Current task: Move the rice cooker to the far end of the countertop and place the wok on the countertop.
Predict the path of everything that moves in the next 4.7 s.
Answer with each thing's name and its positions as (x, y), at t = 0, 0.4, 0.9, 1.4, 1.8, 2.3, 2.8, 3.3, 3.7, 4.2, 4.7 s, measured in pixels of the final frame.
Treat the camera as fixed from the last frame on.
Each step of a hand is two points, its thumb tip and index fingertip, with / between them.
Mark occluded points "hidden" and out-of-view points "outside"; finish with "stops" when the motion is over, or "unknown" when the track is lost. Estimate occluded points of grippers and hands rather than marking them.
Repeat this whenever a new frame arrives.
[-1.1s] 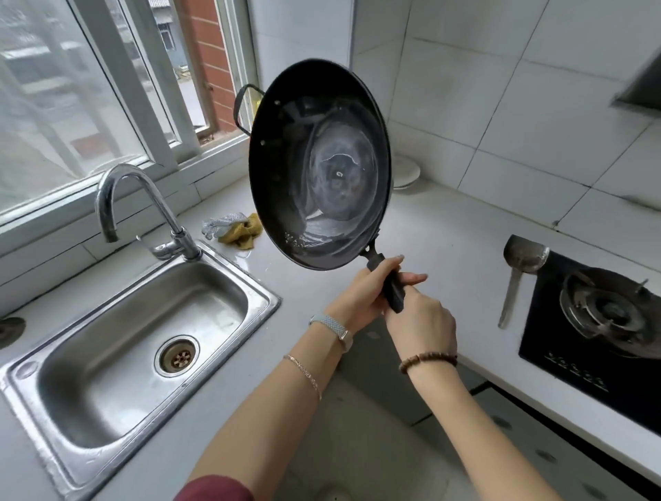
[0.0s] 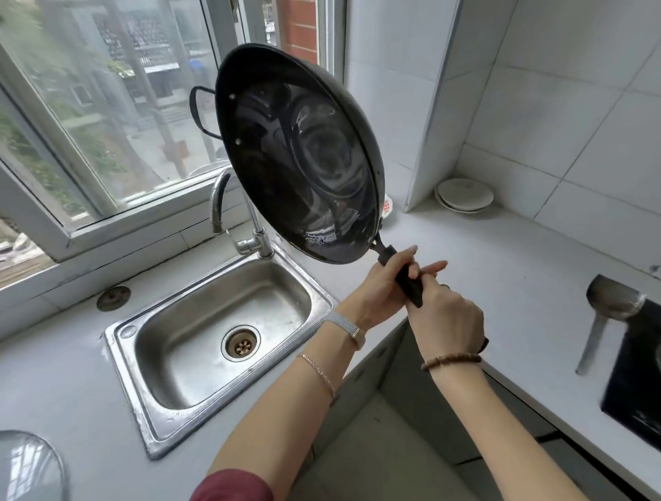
black wok: (302, 157) (299, 150) (342, 168) (410, 181) (508, 207) outside outside hidden hidden hidden hidden
left hand: (417, 253)/(411, 269) (417, 253)/(412, 276) (422, 267)/(413, 292) (443, 294)/(436, 304) (518, 332)/(507, 341) outside outside unknown
right hand: (412, 296)/(422, 293) (405, 289)/(416, 290) (393, 304)/(398, 316) (404, 328)/(409, 334) (469, 360)/(478, 365) outside outside outside unknown

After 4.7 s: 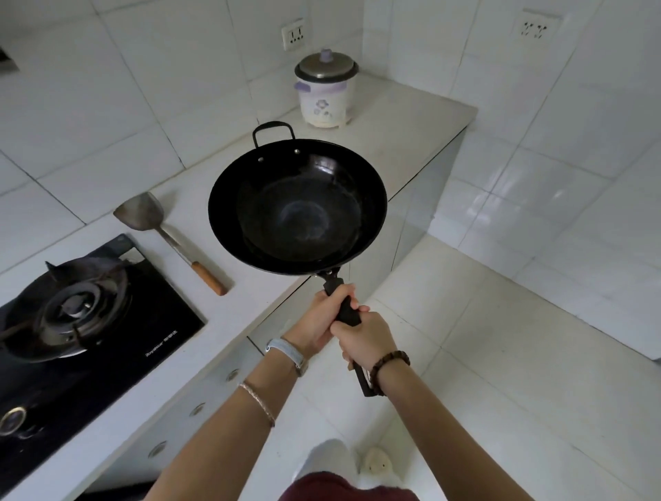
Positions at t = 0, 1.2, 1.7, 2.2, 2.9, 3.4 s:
black wok: (299, 209) (251, 138) (248, 137) (250, 144) (254, 148) (255, 150)
left hand: (358, 288)/(355, 299) (304, 175)/(303, 179) (300, 169)/(299, 171) (303, 179)/(306, 184) (319, 176)/(323, 182) (326, 164)/(330, 168)
right hand: (339, 329)/(341, 332) (297, 197)/(299, 199) (296, 188)/(298, 190) (302, 200)/(302, 204) (325, 185)/(329, 182) (336, 169)/(338, 162)

